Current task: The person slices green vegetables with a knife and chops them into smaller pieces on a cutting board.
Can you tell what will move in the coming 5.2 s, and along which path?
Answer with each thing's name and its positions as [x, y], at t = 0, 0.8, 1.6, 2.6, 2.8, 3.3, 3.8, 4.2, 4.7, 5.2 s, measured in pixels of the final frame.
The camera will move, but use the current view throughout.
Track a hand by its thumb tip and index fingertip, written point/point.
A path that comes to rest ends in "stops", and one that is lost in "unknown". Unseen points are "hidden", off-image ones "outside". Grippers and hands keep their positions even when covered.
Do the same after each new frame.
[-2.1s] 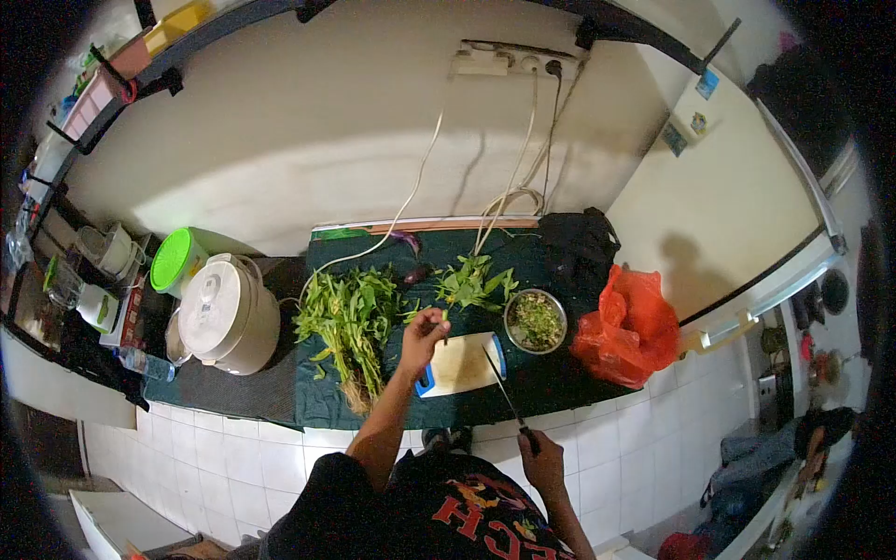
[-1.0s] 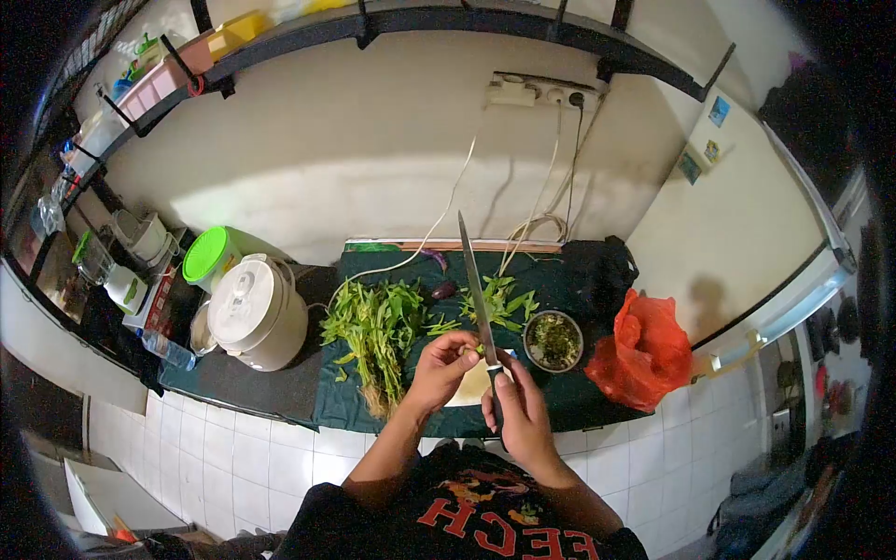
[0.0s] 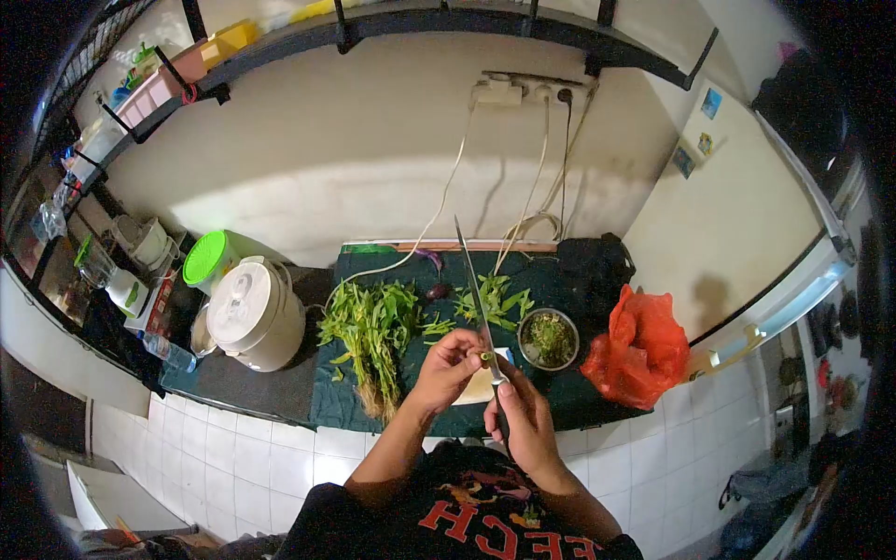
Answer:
long kitchen knife with black handle: [482, 322] [480, 352] [468, 364] [463, 341] [461, 338] [458, 330] [455, 337] [450, 339] [442, 335] [448, 340]
short green vegetable stem: [483, 357] [473, 381] [465, 386] [469, 377] [468, 374] [469, 371] [469, 376] [465, 382] [464, 387] [467, 389]
left hand: [478, 358]/[479, 348] [473, 387]/[473, 375] [469, 396]/[463, 380] [468, 384]/[472, 370] [466, 378]/[468, 371] [463, 374]/[465, 362] [461, 372]/[456, 357] [455, 381]/[454, 360] [448, 370]/[448, 350] [455, 376]/[452, 349]
right hand: [507, 382]/[492, 360] [505, 412]/[482, 404] [490, 422]/[477, 397] [490, 414]/[478, 387] [487, 410]/[479, 381] [488, 396]/[480, 370] [485, 405]/[476, 377] [476, 404]/[469, 374] [474, 405]/[464, 375] [478, 406]/[466, 384]

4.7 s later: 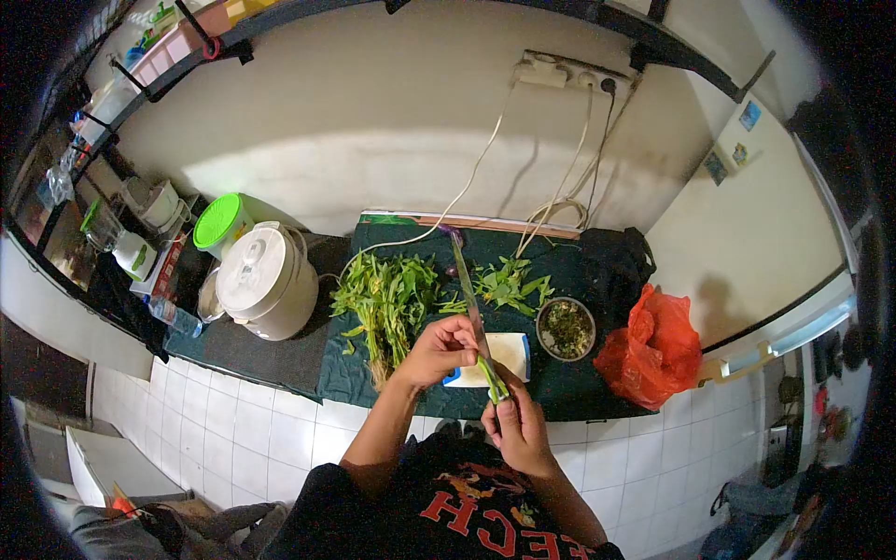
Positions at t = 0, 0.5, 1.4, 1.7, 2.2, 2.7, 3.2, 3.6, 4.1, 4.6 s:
long kitchen knife with black handle: [476, 322] [480, 328] [500, 328] [498, 322] [504, 328] [525, 296] [506, 270] [501, 281] [508, 287] [503, 293]
short green vegetable stem: [490, 377] [494, 379] [503, 367] [481, 359] [492, 338] [495, 315] [492, 315] [490, 326] stops
left hand: [476, 358]/[476, 336] [482, 365]/[481, 336] [495, 361]/[498, 350] [480, 362]/[482, 346] [493, 335]/[492, 329] [499, 317]/[490, 315] [486, 318]/[485, 316] [483, 329]/[485, 323] [491, 331]/[494, 327] [489, 332]/[491, 327]
right hand: [504, 398]/[495, 365] [506, 398]/[495, 374] [507, 375]/[516, 347] [505, 349]/[501, 340] [513, 329]/[509, 345] [546, 324]/[537, 348] [539, 313]/[510, 342] [535, 333]/[500, 337] [542, 341]/[508, 341] [533, 350]/[510, 328]

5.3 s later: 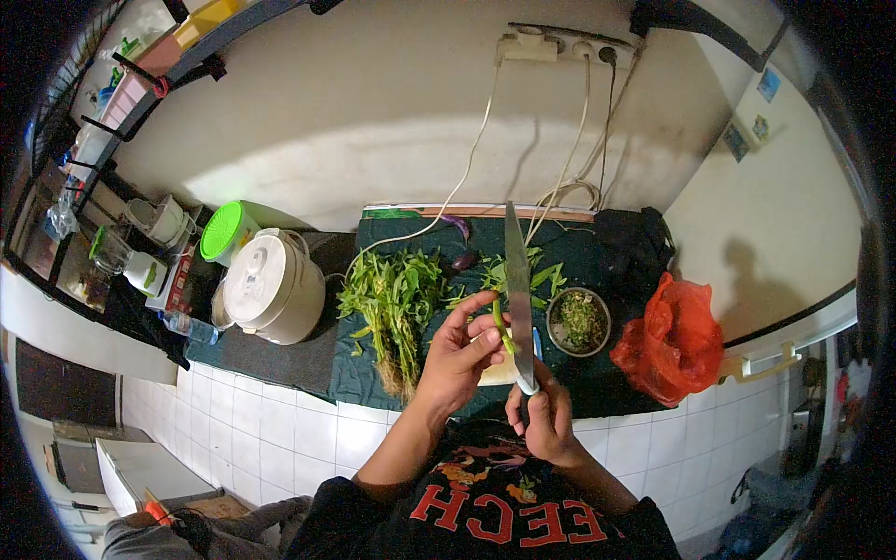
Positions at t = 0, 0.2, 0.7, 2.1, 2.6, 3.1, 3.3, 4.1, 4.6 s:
long kitchen knife with black handle: [521, 311] [519, 310] [531, 313] [546, 307] [543, 312] [551, 316] [556, 321] [545, 310] [520, 331]
short green vegetable stem: [501, 325] [504, 325] [521, 326] [531, 333] [535, 345] [542, 359] [548, 365] [540, 365] [505, 354]
left hand: [496, 332]/[491, 295] [498, 331]/[491, 294] [520, 336]/[512, 290] [516, 329]/[515, 292] [524, 343]/[525, 309] [523, 343]/[527, 325] [531, 351]/[535, 333] [530, 354]/[533, 341] [497, 335]/[499, 328]
right hand: [539, 391]/[513, 351] [543, 389]/[518, 350] [552, 385]/[530, 348] [554, 384]/[543, 345] [552, 387]/[541, 345] [560, 393]/[545, 351] [566, 400]/[550, 353] [556, 378]/[541, 351] [534, 337]/[526, 360]

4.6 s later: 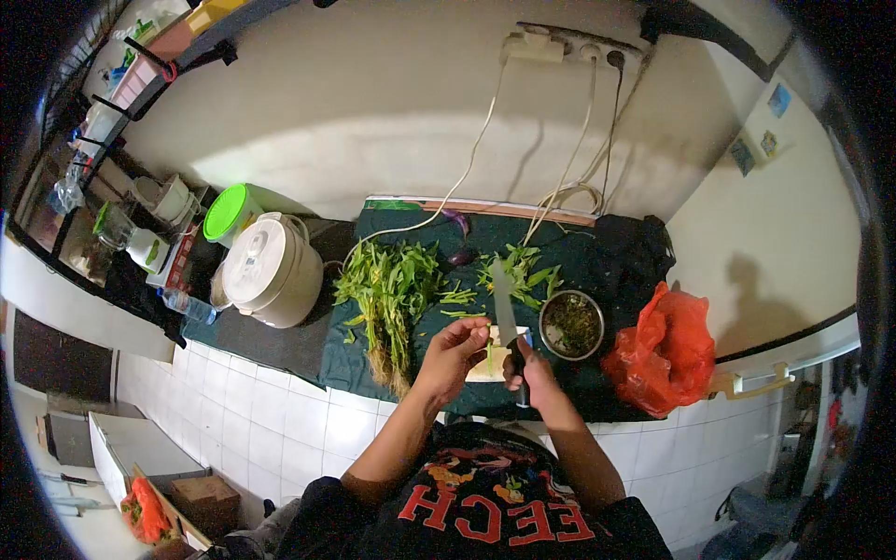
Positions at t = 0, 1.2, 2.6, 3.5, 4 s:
long kitchen knife with black handle: [508, 329] [519, 310] [534, 317] [526, 332] [523, 334]
short green vegetable stem: [490, 350] [501, 336] [515, 346] [521, 371] [521, 376]
left hand: [483, 331]/[486, 324] [495, 343]/[496, 327] [501, 345]/[513, 335] [509, 367]/[517, 361] [512, 367]/[513, 368]
right hand: [522, 335]/[512, 359] [539, 344]/[518, 371] [550, 380]/[525, 356] [539, 418]/[522, 370] [538, 417]/[523, 367]

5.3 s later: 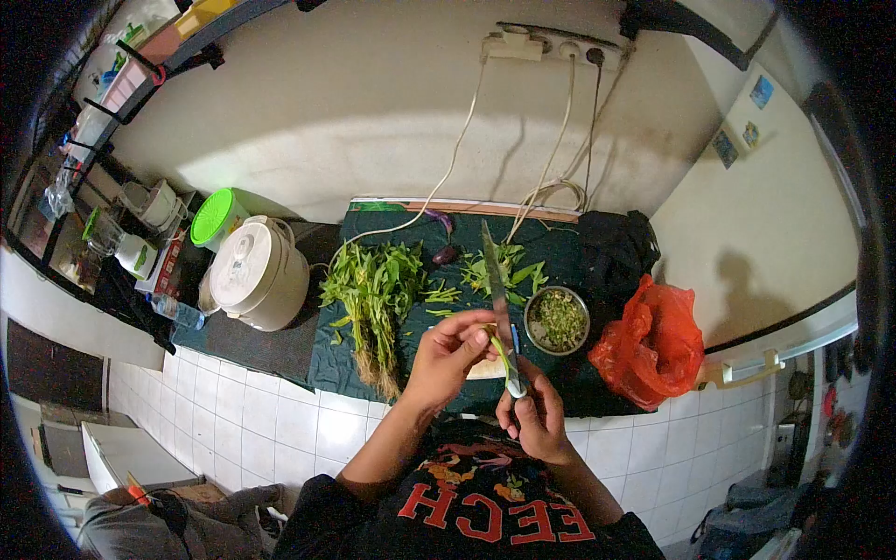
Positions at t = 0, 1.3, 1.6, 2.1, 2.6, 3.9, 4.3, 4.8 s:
long kitchen knife with black handle: [501, 315] [491, 320] [482, 323] [479, 333] [475, 310] [467, 288] [461, 296] [459, 305]
short green vegetable stem: [501, 351] [497, 370] [493, 371] [484, 373] [480, 359] [466, 338] stops
left hand: [488, 338]/[494, 326] [481, 351]/[479, 344] [479, 352]/[479, 344] [472, 360]/[475, 327] [473, 350]/[472, 326] [448, 324]/[455, 314] [447, 325]/[443, 290] [457, 331]/[453, 291]
right hand: [520, 396]/[510, 357] [509, 399]/[498, 353] [501, 399]/[493, 353] [494, 408]/[499, 350] [485, 388]/[480, 348] [480, 367]/[463, 351] [474, 373]/[465, 340] [485, 368]/[479, 341]

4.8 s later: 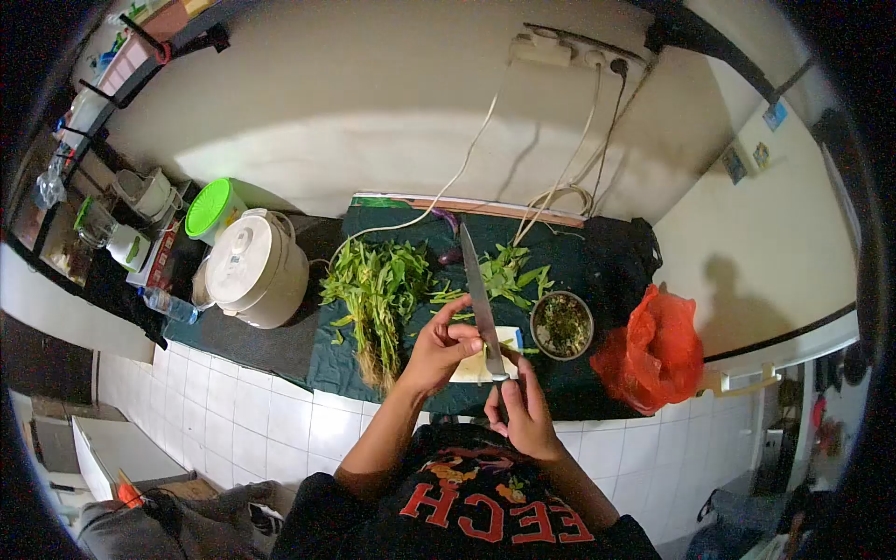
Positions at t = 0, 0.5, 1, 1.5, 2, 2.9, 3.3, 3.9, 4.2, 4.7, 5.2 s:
long kitchen knife with black handle: [484, 316] [551, 368] [587, 400] [596, 404] [587, 384] [580, 401] [570, 402] [548, 314] [533, 300] [549, 317] [579, 334]
short green vegetable stem: [489, 346] [459, 328] hidden hidden hidden hidden hidden hidden hidden hidden hidden
split green stem strip: hidden [498, 344] [498, 344] [498, 344] [498, 344] [499, 336] [503, 336] [515, 334] [509, 337] [520, 352] [542, 369]
left hand: [480, 343]/[474, 300] [471, 332]/[463, 324] [533, 367]/[536, 361] [535, 363]/[536, 356] [484, 347]/[485, 344] [499, 340]/[495, 333] [512, 335]/[510, 332] [513, 334]/[517, 321] [502, 345]/[509, 332] [522, 354]/[526, 346] [550, 376]/[547, 366]
right hand: [510, 381]/[502, 353] [560, 394]/[551, 384] [587, 425]/[580, 417] [594, 429]/[587, 421] [586, 411]/[583, 402] [579, 422]/[577, 414] [568, 428]/[571, 417] [566, 373]/[554, 343] [565, 376]/[534, 343] [585, 395]/[548, 360] [608, 424]/[572, 378]

